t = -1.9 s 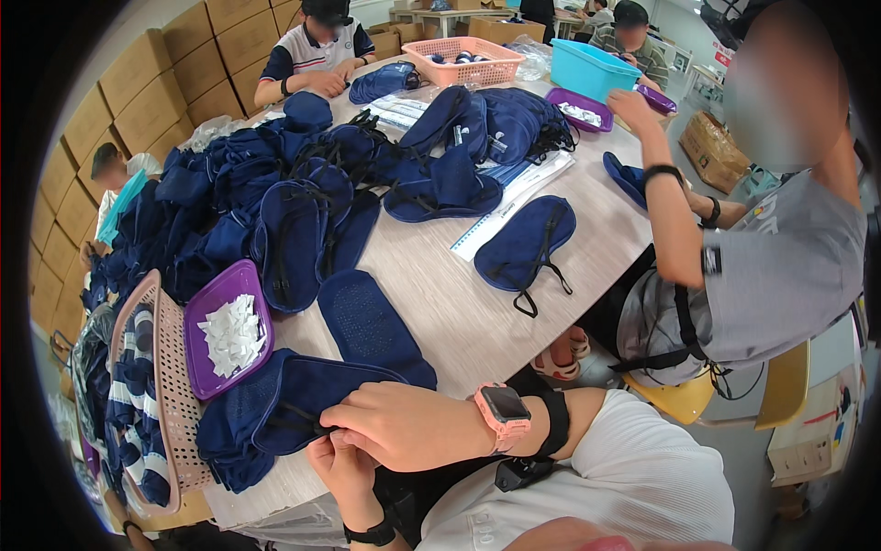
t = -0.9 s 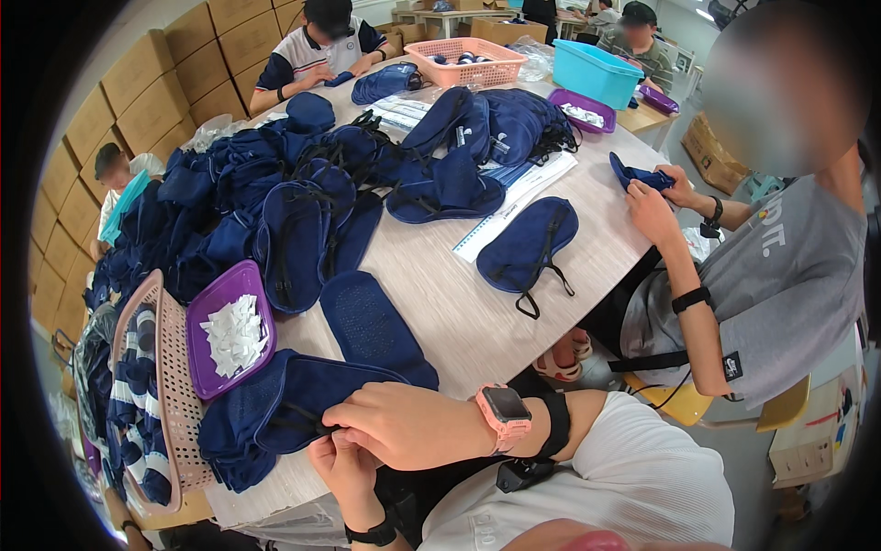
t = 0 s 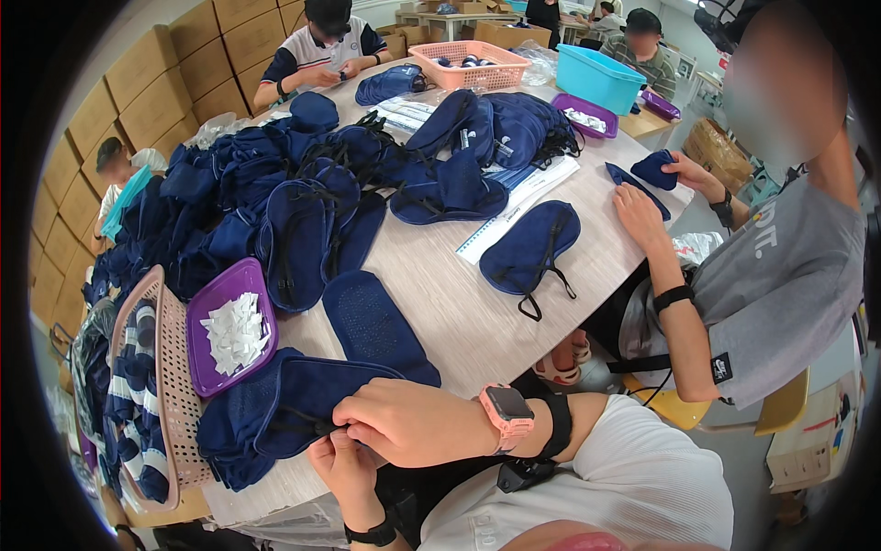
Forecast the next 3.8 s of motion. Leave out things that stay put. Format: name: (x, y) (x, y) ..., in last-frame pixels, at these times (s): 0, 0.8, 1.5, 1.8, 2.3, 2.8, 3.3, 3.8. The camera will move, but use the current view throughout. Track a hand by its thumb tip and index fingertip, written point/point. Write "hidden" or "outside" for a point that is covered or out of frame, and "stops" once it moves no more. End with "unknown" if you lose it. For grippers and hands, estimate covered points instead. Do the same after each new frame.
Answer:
navy eye mask with black straps: (328, 397) (327, 397) (327, 397) (328, 396) (327, 397) (327, 397) (324, 402) (359, 414)
left hand: (330, 428)/(336, 425) (331, 426)/(337, 426) (329, 426)/(337, 425) (328, 425)/(336, 423) (330, 426)/(337, 425) (330, 426)/(338, 425) (339, 424)/(345, 419) (382, 440)/(371, 412)

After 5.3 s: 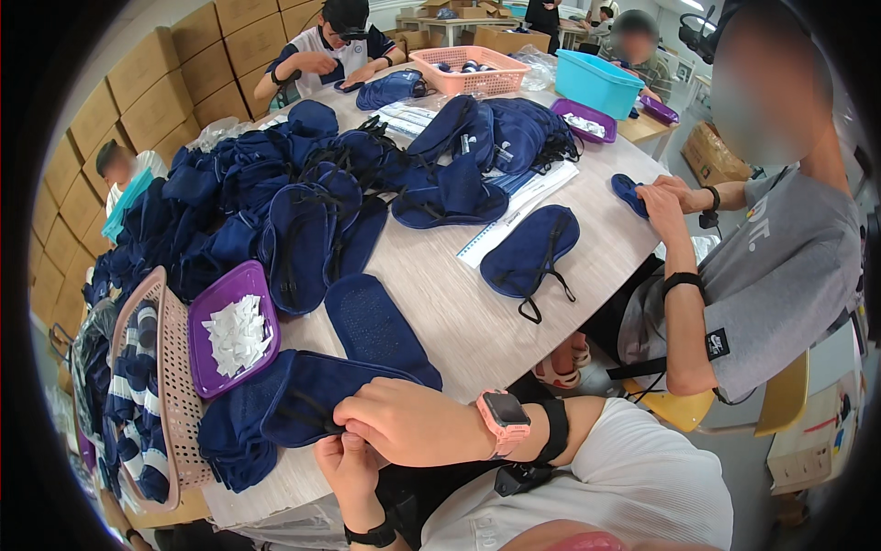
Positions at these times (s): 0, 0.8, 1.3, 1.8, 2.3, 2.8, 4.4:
navy eye mask with black straps: (330, 398) (317, 412) (318, 410) (322, 408) (329, 402) (332, 400) (321, 386)
left hand: (343, 428)/(352, 419) (317, 429)/(319, 435) (314, 426)/(317, 416) (317, 428)/(322, 424) (336, 429)/(341, 425) (344, 427)/(345, 422) (329, 406)/(314, 398)
right hand: (358, 433)/(349, 422) (370, 459)/(321, 425) (367, 443)/(362, 438) (371, 446)/(369, 439) (363, 440)/(352, 429) (365, 444)/(348, 424) (399, 421)/(375, 369)

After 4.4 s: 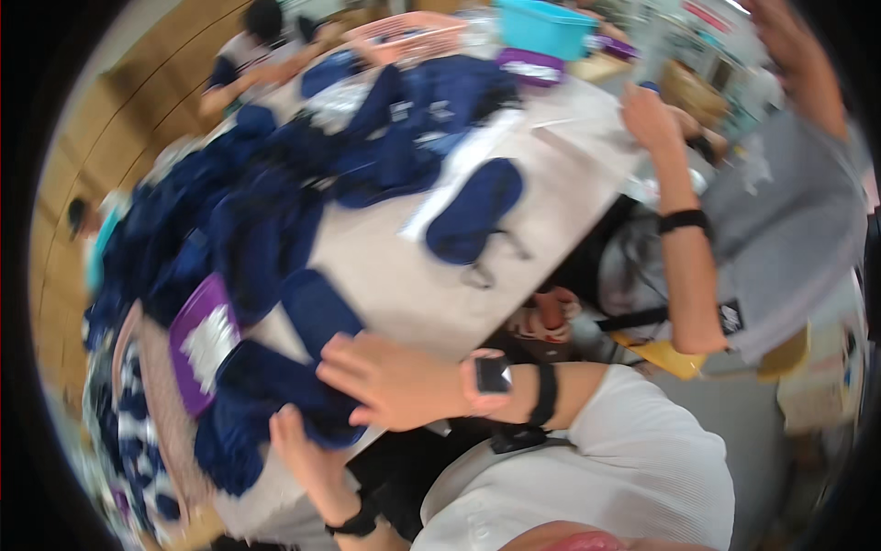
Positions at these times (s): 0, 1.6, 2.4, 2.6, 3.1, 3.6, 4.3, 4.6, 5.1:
navy eye mask with black straps: (286, 390) (281, 377) (281, 377) (278, 373) (278, 223) (324, 250) (329, 297) stops
navy socks with grip dots: (325, 317) (325, 317) (325, 317) (325, 317) (325, 317) (325, 317) (341, 370) (343, 378) (339, 381)
left hand: (297, 408)/(288, 400) (342, 474)/(292, 461) (332, 491)/(301, 474) (321, 461)/(287, 446) (329, 457)/(304, 442) (318, 462)/(298, 444) (413, 439)/(369, 400) (401, 453)/(379, 414) (392, 452)/(377, 411)
right hand: (363, 416)/(329, 368) (405, 421)/(368, 374) (348, 433)/(306, 409) (338, 406)/(318, 397) (309, 223)/(303, 207) (386, 272)/(371, 259) (422, 434)/(388, 425) (431, 423)/(405, 421) (438, 436)/(394, 416)

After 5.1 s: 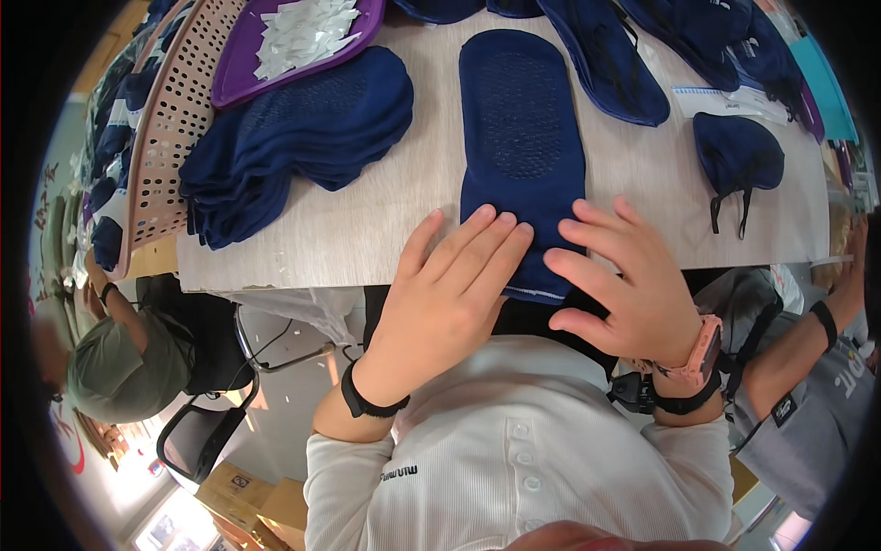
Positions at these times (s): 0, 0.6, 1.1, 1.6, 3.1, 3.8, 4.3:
navy socks with grip dots: (524, 164) (522, 165) (528, 162) (531, 165) (562, 163) (549, 162) (531, 135)
left hand: (485, 291)/(521, 234) (500, 283)/(526, 229) (510, 283)/(527, 231) (503, 290)/(525, 249) (526, 295)/(554, 266) (523, 289)/(539, 246) (511, 268)/(515, 226)
right hand: (569, 316)/(558, 263) (563, 301)/(539, 251) (571, 268)/(561, 231) (579, 280)/(559, 244) (597, 285)/(587, 268) (575, 281)/(568, 263) (549, 248)/(547, 232)

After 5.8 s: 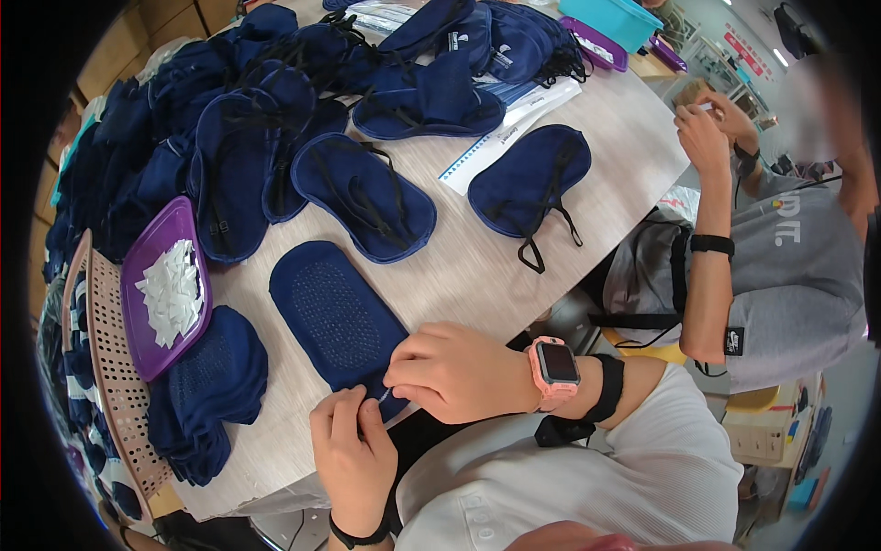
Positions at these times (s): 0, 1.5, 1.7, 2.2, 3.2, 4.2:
left hand: (372, 407)/(365, 393) (380, 414)/(374, 391) (385, 413)/(376, 393) (382, 409)/(378, 391) (375, 401)/(371, 384) (402, 409)/(393, 384)
right hand: (406, 393)/(403, 387) (426, 391)/(402, 382) (423, 395)/(402, 383) (416, 393)/(401, 381) (412, 379)/(400, 375) (438, 393)/(416, 385)

